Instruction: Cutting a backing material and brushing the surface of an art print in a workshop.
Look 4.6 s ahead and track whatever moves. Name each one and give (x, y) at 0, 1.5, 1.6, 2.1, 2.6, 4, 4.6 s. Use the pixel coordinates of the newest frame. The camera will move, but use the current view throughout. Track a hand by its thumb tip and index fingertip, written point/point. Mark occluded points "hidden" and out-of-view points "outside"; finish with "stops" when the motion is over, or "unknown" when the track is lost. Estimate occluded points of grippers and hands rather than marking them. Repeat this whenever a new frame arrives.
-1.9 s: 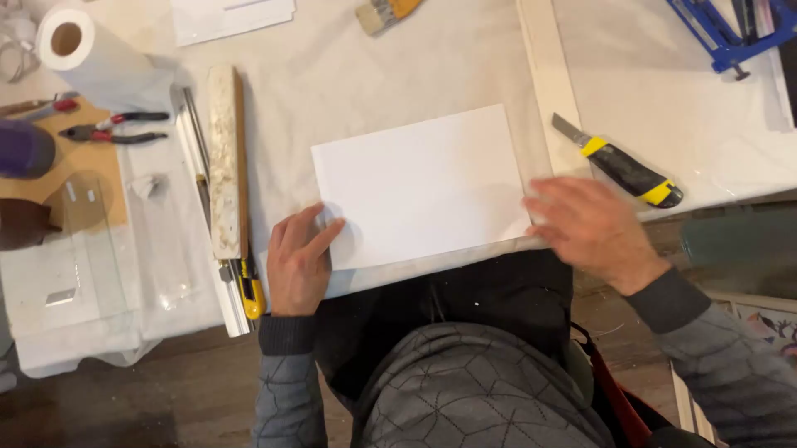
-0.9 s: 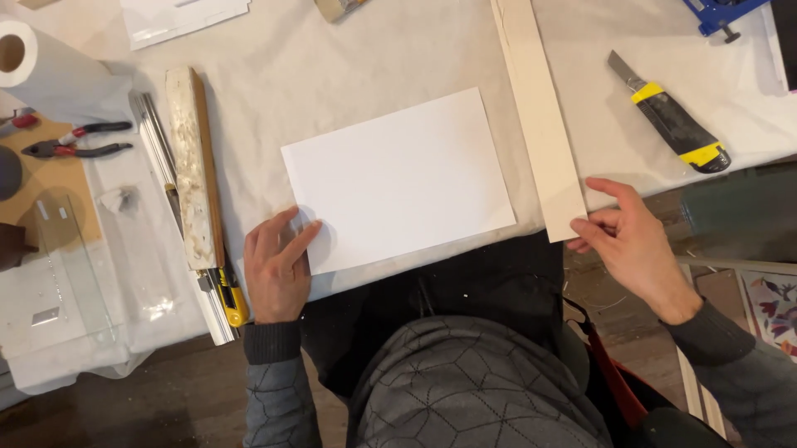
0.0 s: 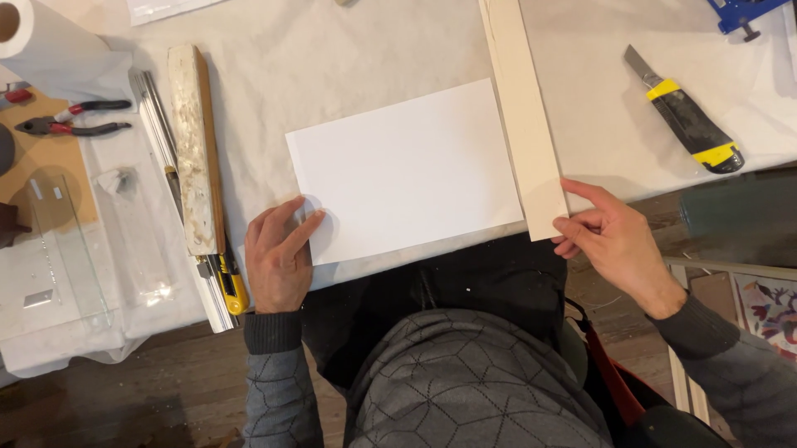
long cream mat board strip: (523, 115) (520, 110) (521, 109) (525, 111) (547, 115) stops
left hand: (304, 233)/(321, 213) (304, 232)/(324, 215) (306, 233)/(325, 216) (302, 232)/(325, 214) (309, 230)/(327, 206) (317, 224)/(324, 203) (314, 225)/(321, 205)
right hand: (560, 223)/(561, 182) (562, 219)/(561, 179) (562, 218)/(561, 180) (565, 218)/(563, 180) outside outside outside

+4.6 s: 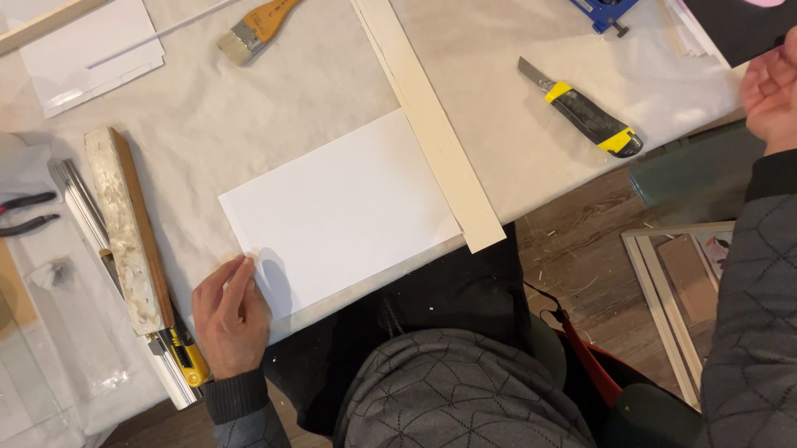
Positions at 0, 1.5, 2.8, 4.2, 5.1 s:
black and yellow utility knife: (585, 115) (585, 115) (585, 115) (585, 115) (561, 100)
black and pink art print with white backing: (747, 19) hidden (327, 220) (343, 193) (342, 182)
left hand: (250, 282)/(252, 261) (199, 272)/(184, 243) (209, 297)/(200, 275) (252, 278)/(248, 256) (397, 201)/(366, 148)

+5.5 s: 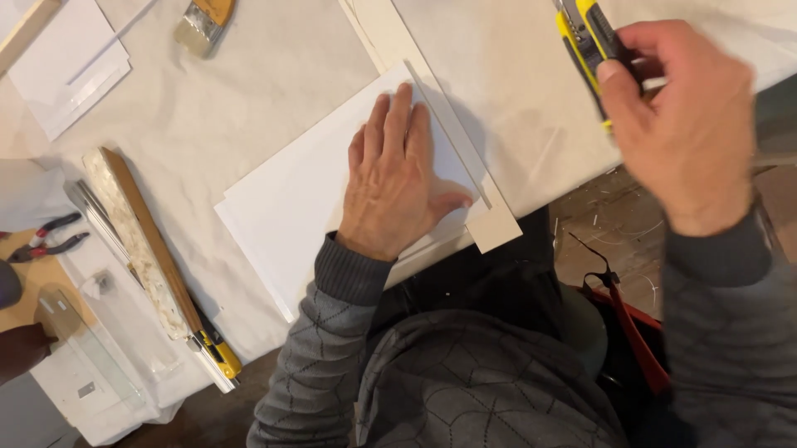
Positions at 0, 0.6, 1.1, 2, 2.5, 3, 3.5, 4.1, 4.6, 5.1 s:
black and yellow utility knife: (598, 56) (464, 125) (454, 140) (455, 143) (464, 156) (476, 182) (503, 223) (526, 266) (541, 291) (546, 297)
right hand: (601, 70)/(620, 54) (474, 157)/(474, 103) (465, 170)/(462, 118) (473, 170)/(464, 119) (481, 187)/(473, 136) (491, 209)/(483, 159) (520, 257)/(509, 202) (538, 304)/(532, 246) (559, 330)/(548, 272) (559, 342)/(553, 285)

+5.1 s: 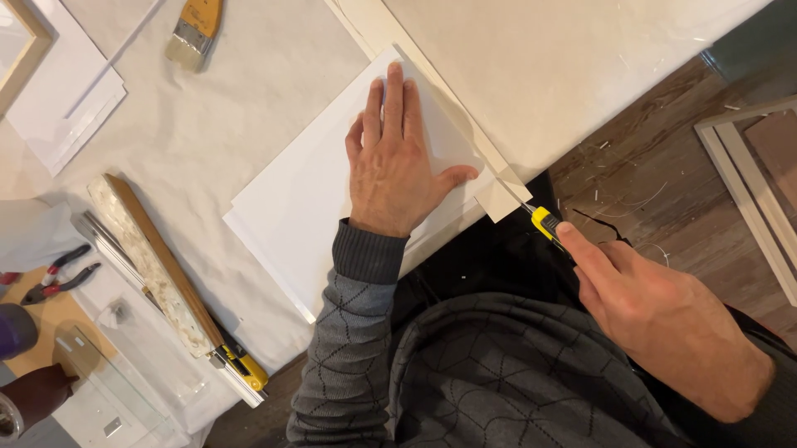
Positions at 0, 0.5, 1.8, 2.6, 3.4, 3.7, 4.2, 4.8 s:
black and yellow utility knife: (564, 243) (580, 166) (439, 92) (508, 179) (589, 212) (557, 196) stops
right hand: (583, 289)/(568, 232) (595, 203)/(590, 142) (458, 126)/(448, 71) (523, 209)/(510, 156) (601, 253)/(595, 193) (571, 227)/(560, 171) stops

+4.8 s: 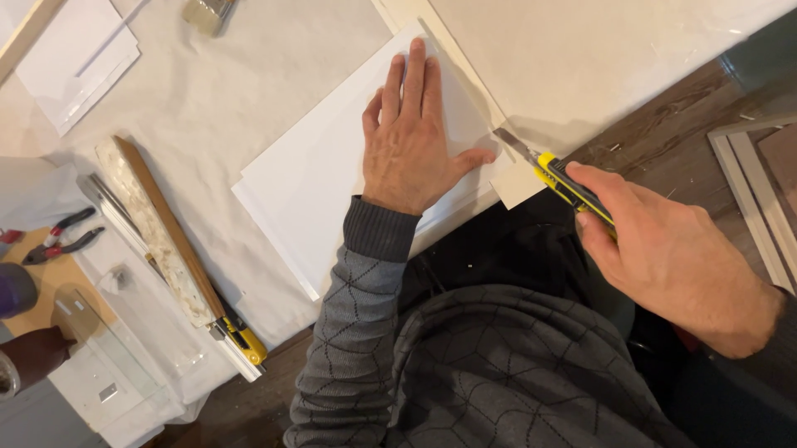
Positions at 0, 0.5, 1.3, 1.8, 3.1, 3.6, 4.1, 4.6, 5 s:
black and yellow utility knife: (577, 192) (602, 173) (474, 76) (475, 85) (679, 99) (683, 7) stops
black and pink art print with white backing: (374, 158) (374, 158) (374, 158) (374, 158) (374, 158) (374, 158) (380, 157) (366, 146) (371, 182)
thin white trimmed sliver: hidden (515, 133) hidden hidden (651, 28) stops
left hand: (493, 162)/(424, 63) (493, 163)/(425, 62) (490, 164)/(423, 61) (490, 164)/(422, 62) (496, 162)/(426, 63) (469, 149)/(395, 60) (370, 121)/(321, 81) (328, 113)/(295, 70) (338, 174)/(319, 140)
right hand: (582, 223)/(578, 169) (605, 203)/(607, 149) (486, 106)/(479, 50) (487, 117)/(477, 64) (657, 161)/(659, 114) (626, 103)/(640, 87) (437, 238)/(429, 236) (445, 241)/(426, 227) (441, 240)/(423, 224)

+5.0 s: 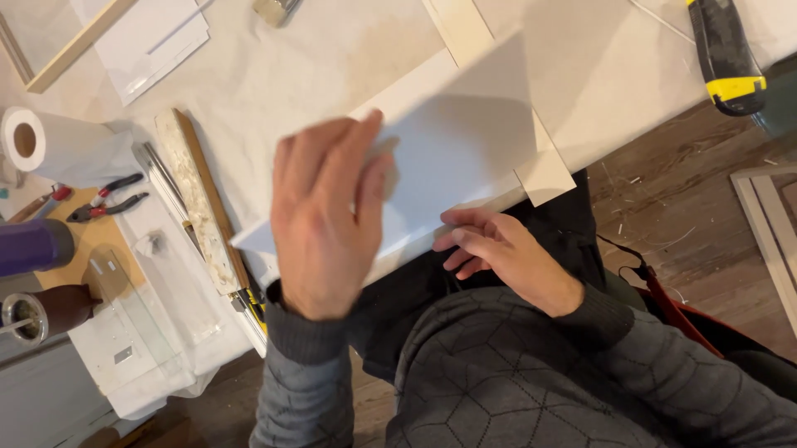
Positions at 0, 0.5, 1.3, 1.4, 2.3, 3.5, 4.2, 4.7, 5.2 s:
black and pink art print with white backing: (405, 168) (406, 195) (452, 202) (411, 181) (426, 112) (420, 104) stops
left hand: (380, 153)/(368, 119) (417, 230)/(402, 200) (368, 288)/(282, 263) (323, 247)/(234, 227) (354, 53)/(317, 16) (367, 196)/(363, 156) (418, 149)/(392, 95) (493, 116)/(444, 18) (493, 131)/(433, 25)
right hand: (461, 235)/(444, 220) (480, 210)/(479, 183) (521, 158)/(538, 103) (526, 163)/(535, 135) (515, 196)/(526, 206) (545, 171)/(543, 143) (568, 152)/(564, 131) (577, 153)/(582, 126) (682, 102)/(751, 48)

